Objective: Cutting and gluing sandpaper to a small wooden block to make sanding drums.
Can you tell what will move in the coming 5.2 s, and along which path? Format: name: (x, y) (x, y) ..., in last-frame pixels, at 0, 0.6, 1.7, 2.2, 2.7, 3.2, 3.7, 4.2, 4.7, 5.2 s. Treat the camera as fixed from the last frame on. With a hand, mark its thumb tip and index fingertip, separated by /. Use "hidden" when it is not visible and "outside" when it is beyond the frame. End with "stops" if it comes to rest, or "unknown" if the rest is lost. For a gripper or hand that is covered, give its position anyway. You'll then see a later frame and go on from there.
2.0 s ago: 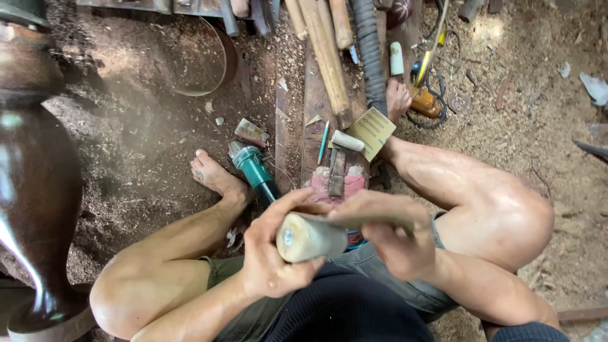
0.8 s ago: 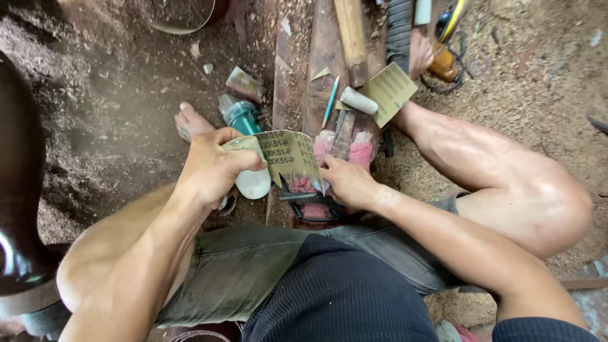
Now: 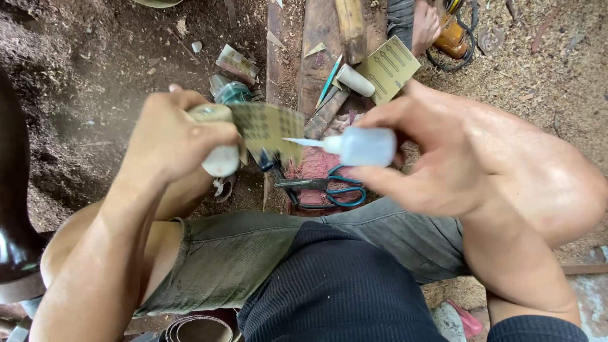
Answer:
cream cylindrical sanding drum core: (217, 140) (221, 134) (199, 132) (190, 135) (233, 131) (247, 115) (264, 110) (290, 121) (286, 80) (341, 40)
red-brown sandpaper strip with zigzag edge: (268, 132) (269, 106) (242, 123) (237, 136) (281, 137) (300, 137) (334, 133) (360, 108) (347, 102) (367, 71)
small white plastic glue bottle: (361, 147) (292, 131) (328, 135) (316, 163) (331, 163) stops
left hand: (226, 132)/(216, 120) (233, 128)/(222, 118) (208, 125)/(208, 108) (202, 134)/(201, 116) (243, 134)/(232, 115) (263, 122)/(246, 100) (308, 107)/(181, 22) (304, 173)/(323, 58) (331, 100)/(306, 24) (298, 105)/outside
right hand: (357, 178)/(362, 134) (282, 151)/(295, 108) (322, 155)/(330, 130) (327, 165)/(306, 151) (278, 166)/(265, 129) (304, 157)/(284, 110) (301, 150)/(303, 80) (324, 160)/(354, 51) (334, 116)/(338, 51) (360, 98)/outside

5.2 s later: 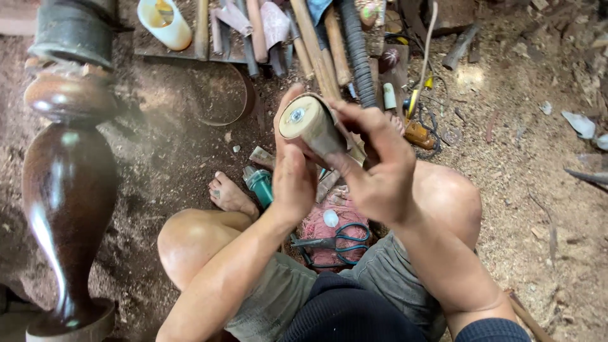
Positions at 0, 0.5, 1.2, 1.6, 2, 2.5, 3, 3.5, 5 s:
cream cylindrical sanding drum core: (309, 125) (308, 124) (319, 175) (325, 222) (334, 239) (355, 276) (338, 277) (297, 195) (243, 183)
red-brown sandpaper strip with zigzag edge: (323, 138) (321, 138) (319, 177) (325, 224) (334, 239) (356, 258) (360, 263) (325, 181) (278, 173)
small white plastic glue bottle: (331, 219) (331, 219) (331, 219) (331, 219) (331, 219) (331, 219) (331, 219) (331, 219) (350, 185)
left hand: (289, 151)/(295, 90) (327, 161)/(315, 92) (345, 220)/(308, 144) (324, 245)/(307, 215) (324, 265)/(332, 278) (352, 300)/(360, 263) (348, 300)/(352, 257) (292, 214)/(284, 143) (257, 180)/(232, 143)
right hand: (322, 151)/(339, 101) (348, 149)/(346, 117) (331, 207)/(331, 159) (336, 234)/(322, 197) (350, 263)/(323, 216) (391, 268)/(343, 209) (386, 258)/(343, 198) (338, 203)/(340, 182) (346, 202)/(343, 178)

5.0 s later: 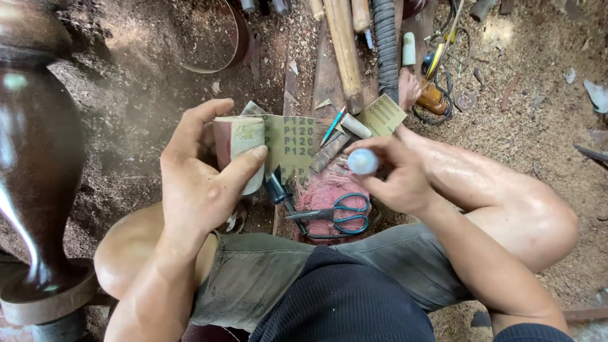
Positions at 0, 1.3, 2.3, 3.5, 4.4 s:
cream cylindrical sanding drum core: (241, 154) (260, 155) (256, 156) (320, 135) (309, 234)
red-brown sandpaper strip with zigzag edge: (285, 144) (304, 145) (302, 154) (340, 149) (319, 211)
small white plastic glue bottle: (362, 161) (346, 179) (329, 195) stops
left hand: (259, 152)/(229, 102) (277, 155)/(252, 107) (271, 154)/(250, 107) (318, 151)/(303, 105) (317, 259)/(299, 188)
right hand: (355, 180)/(355, 153) (330, 194)/(348, 166) (330, 178)/(322, 160) (332, 174)/(326, 162) (350, 240)/(349, 209)

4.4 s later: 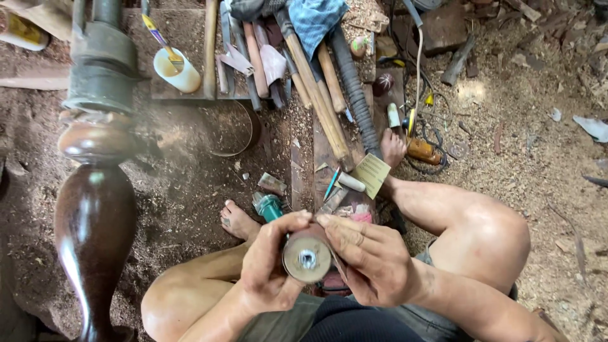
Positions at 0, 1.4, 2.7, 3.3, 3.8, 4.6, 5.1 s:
cream cylindrical sanding drum core: (307, 254) (320, 247) (319, 255) (290, 210) (260, 220) (269, 214) (268, 213)
red-brown sandpaper strip with zigzag edge: (313, 235) (321, 248) (321, 257) (306, 208) (258, 226) (265, 219) (264, 217)
small white plastic glue bottle: (336, 236) (336, 236) (336, 236) (336, 236) (336, 238) (352, 217) (348, 218)
left hand: (320, 280)/(297, 218) (335, 286)/(309, 232) (333, 295)/(305, 252) (305, 221)/(264, 168) (278, 222)/(251, 175) (288, 219)/(265, 177) (287, 220)/(263, 177)
right hand: (339, 255)/(331, 227) (326, 271)/(317, 228) (337, 310)/(322, 243) (337, 235)/(338, 175) (345, 244)/(327, 231) (339, 234)/(343, 196) (336, 234)/(338, 196)

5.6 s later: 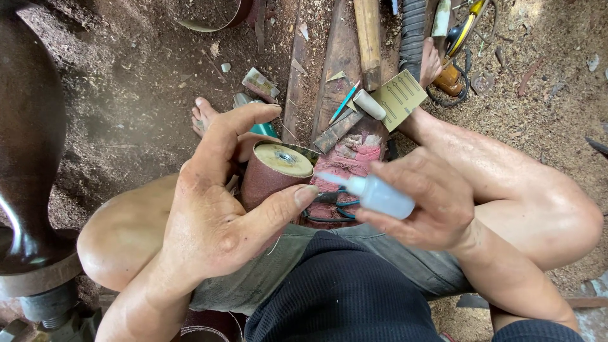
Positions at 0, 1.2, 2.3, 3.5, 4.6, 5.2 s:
cream cylindrical sanding drum core: (276, 178) (272, 176) (264, 175) (321, 278) (360, 276) (349, 277)
red-brown sandpaper strip with zigzag edge: (270, 185) (266, 184) (258, 182) (319, 282) (360, 276) (349, 277)
small white plastic glue bottle: (384, 196) (367, 211) (364, 168) hidden hidden hidden
left hand: (306, 193)/(271, 110) (299, 183)/(268, 109) (290, 173)/(257, 103) (291, 238)/(309, 165) (360, 297)/(352, 271) (348, 302)/(347, 287)
right hand: (358, 211)/(378, 165) (346, 231)/(357, 188) (361, 184)/(356, 153) (366, 267)/(364, 258) (376, 295)/(394, 259) (371, 311)/(392, 288)

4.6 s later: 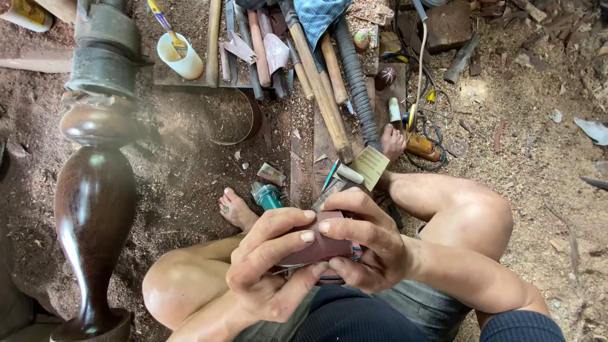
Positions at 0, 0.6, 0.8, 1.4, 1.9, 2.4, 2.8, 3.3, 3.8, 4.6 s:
cream cylindrical sanding drum core: (315, 243) (312, 249) (315, 251) (320, 244) (316, 236) (317, 236) (313, 228) (314, 224) (303, 238) (292, 289)
red-brown sandpaper strip with zigzag edge: (315, 243) (312, 249) (315, 251) (320, 244) (316, 236) (317, 236) (313, 228) (304, 226) (299, 226) (283, 281)
left hand: (324, 266)/(305, 234) (320, 276)/(307, 249) (326, 281)/(311, 253) (331, 287)/(313, 239) (321, 263)/(306, 239) (328, 292)/(297, 223) (325, 254)/(305, 205) (318, 255)/(299, 208) (300, 273)/(318, 218) (301, 287)/(299, 260)
right hand: (333, 262)/(328, 223) (336, 279)/(331, 243) (329, 272)/(333, 242) (337, 264)/(340, 225) (332, 259)/(354, 222) (344, 255)/(356, 203) (335, 249)/(363, 176) (330, 264)/(337, 194) (319, 247)/(289, 209) (301, 321)/(290, 262)

